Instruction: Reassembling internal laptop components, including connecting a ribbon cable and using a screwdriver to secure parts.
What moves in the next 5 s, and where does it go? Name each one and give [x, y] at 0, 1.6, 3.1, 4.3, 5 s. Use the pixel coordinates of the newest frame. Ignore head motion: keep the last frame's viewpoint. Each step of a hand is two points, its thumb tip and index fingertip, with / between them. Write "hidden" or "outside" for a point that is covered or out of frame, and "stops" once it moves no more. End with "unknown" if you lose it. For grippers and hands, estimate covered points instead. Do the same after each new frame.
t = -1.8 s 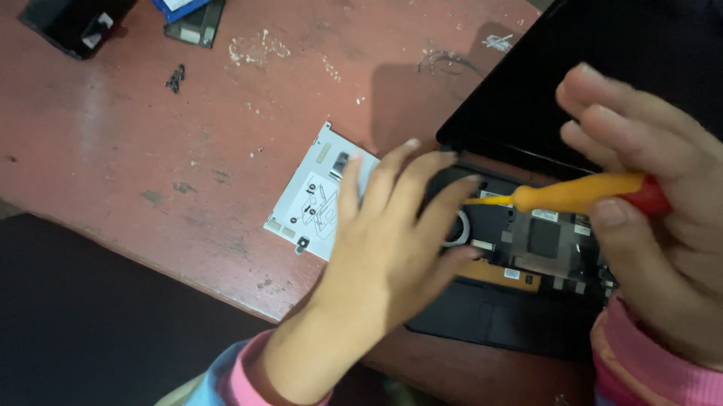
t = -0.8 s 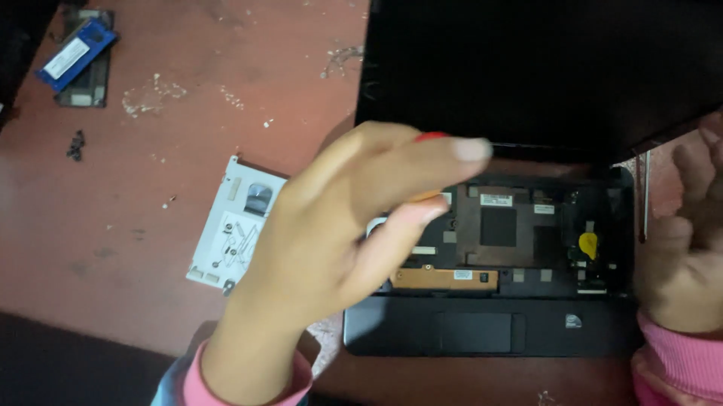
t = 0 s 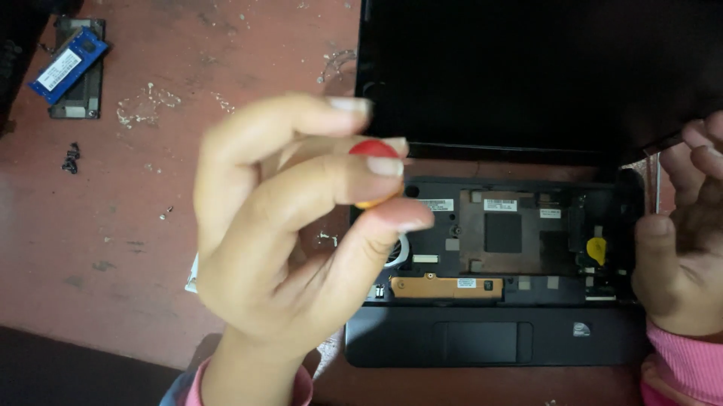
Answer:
yellow screwdriver with red cap: [374, 175] [386, 196] [339, 316] [500, 392] outside
left hand: [410, 204]/[382, 170] [389, 202]/[400, 138] outside [173, 200]/[187, 200] [340, 347]/[319, 340]
right hand: [650, 223]/[699, 150] [710, 187]/[686, 231] [575, 275]/[579, 266] [472, 380]/outside outside

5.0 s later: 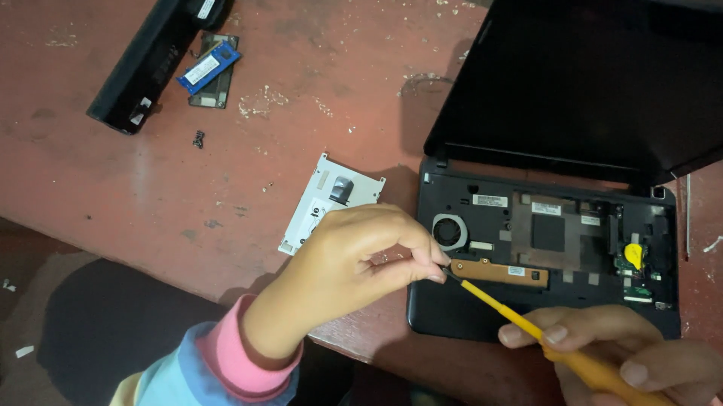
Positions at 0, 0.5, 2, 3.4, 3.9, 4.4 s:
yellow screwdriver with red cap: [568, 356] [577, 359] [641, 184] [680, 119] [605, 167] [621, 156]
small black screw: [443, 270] [444, 272] [514, 207] hidden hidden hidden
left hand: [445, 277]/[429, 269] [442, 272]/[432, 274] [453, 288]/[445, 207] [696, 128]/[673, 143] [689, 223]/[705, 167] [603, 170]/[620, 132]
right hand: [632, 402]/[630, 380] [636, 383]/[628, 371] [612, 176]/[641, 167] outside [722, 212]/outside outside/[714, 215]

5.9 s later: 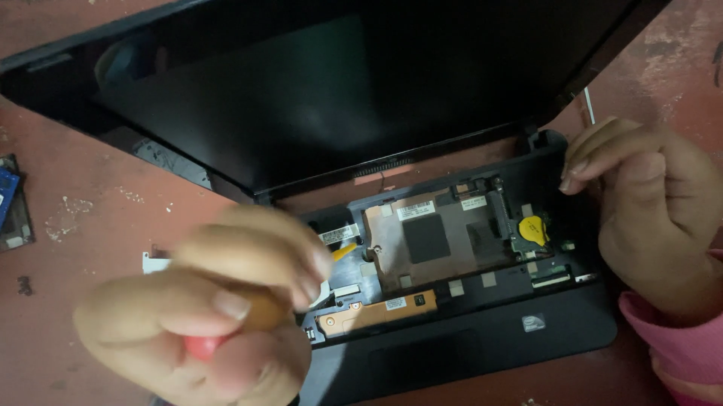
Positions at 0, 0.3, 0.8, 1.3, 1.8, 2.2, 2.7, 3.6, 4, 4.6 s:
yellow screwdriver with red cap: [262, 308] [288, 264] [281, 269] [290, 271] [284, 246] [280, 254] [295, 265] [287, 260] [284, 243] [262, 257]
left hand: [235, 348]/[219, 311] [232, 305]/[244, 271] [312, 306]/[228, 298] [291, 327]/[253, 289] [223, 274]/[239, 243] [270, 269]/[234, 262] [255, 321]/[245, 281] [258, 319]/[237, 286] [216, 273]/[233, 256] [190, 287]/[177, 249]

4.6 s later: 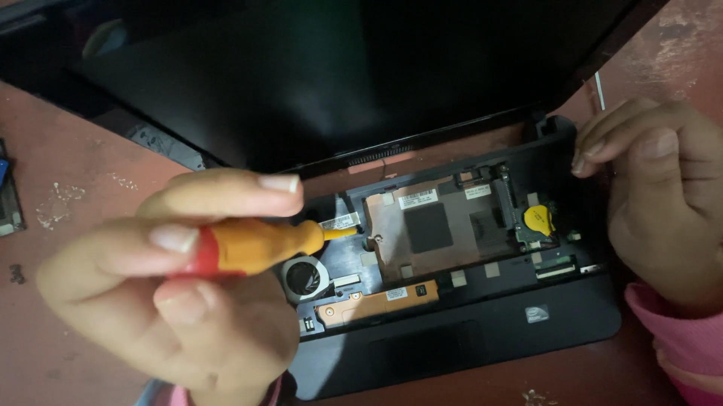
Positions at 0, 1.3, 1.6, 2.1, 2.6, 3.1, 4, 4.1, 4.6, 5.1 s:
yellow screwdriver with red cap: [262, 244] [288, 251] [309, 239] [287, 225] [285, 240] [296, 224] [278, 244] [288, 227] [287, 228] [284, 218]
left hand: [184, 274]/[170, 234] [215, 263]/[247, 257] [204, 319]/[210, 298] [227, 243]/[250, 200] [281, 275]/[240, 249] [235, 251]/[252, 211] [307, 289]/[224, 259] [299, 275]/[231, 251] [240, 251]/[245, 226] [312, 274]/[238, 226]

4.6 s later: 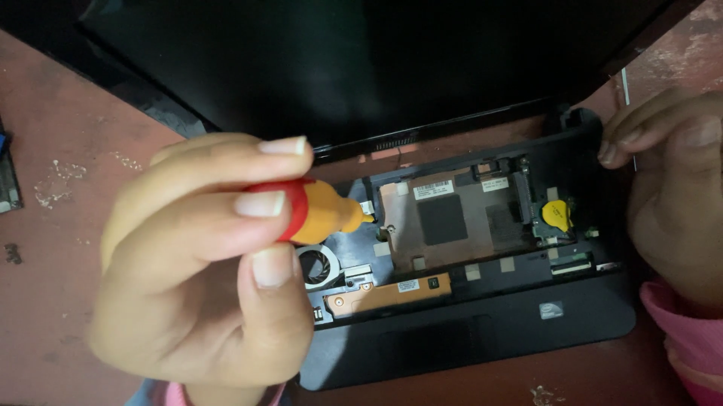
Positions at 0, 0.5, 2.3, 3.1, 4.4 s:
yellow screwdriver with red cap: [317, 211] [316, 199] hidden [594, 168] [508, 359]
left hand: [269, 234]/[273, 208] [342, 261]/[268, 206] unknown

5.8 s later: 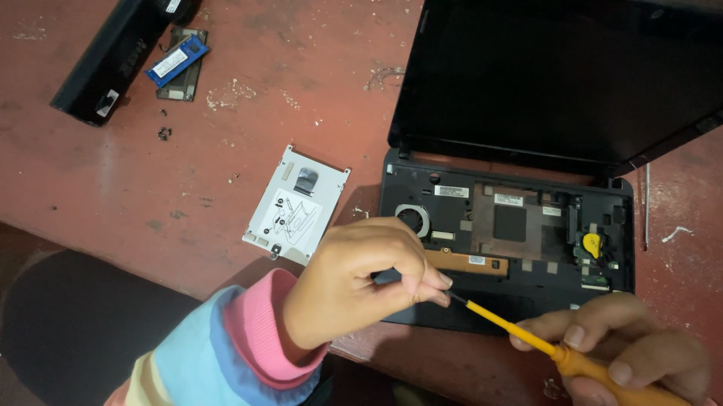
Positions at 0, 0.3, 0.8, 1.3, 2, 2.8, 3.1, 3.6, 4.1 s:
yellow screwdriver with red cap: [576, 363] [581, 343] [547, 287] [474, 248] [436, 242] [416, 216] [406, 228] [405, 226] [412, 229]
small black screw: [446, 292] [443, 286] [420, 253] [374, 256] hidden hidden hidden hidden hidden
left hand: [445, 283]/[418, 294] [428, 269]/[421, 298] [411, 310]/[390, 219] [403, 308]/[373, 217] [405, 310]/[374, 216] [408, 307]/[374, 209] [409, 308]/[375, 209] [405, 308]/[374, 210] [409, 311]/[372, 203]
right hand: [577, 381]/[621, 379] [568, 353]/[612, 340] [524, 278]/[565, 275] [424, 235]/[461, 236] [380, 249]/[417, 237] [416, 230]/[404, 184] [382, 250]/[392, 187] [402, 241]/[386, 190] [428, 237]/[398, 191]

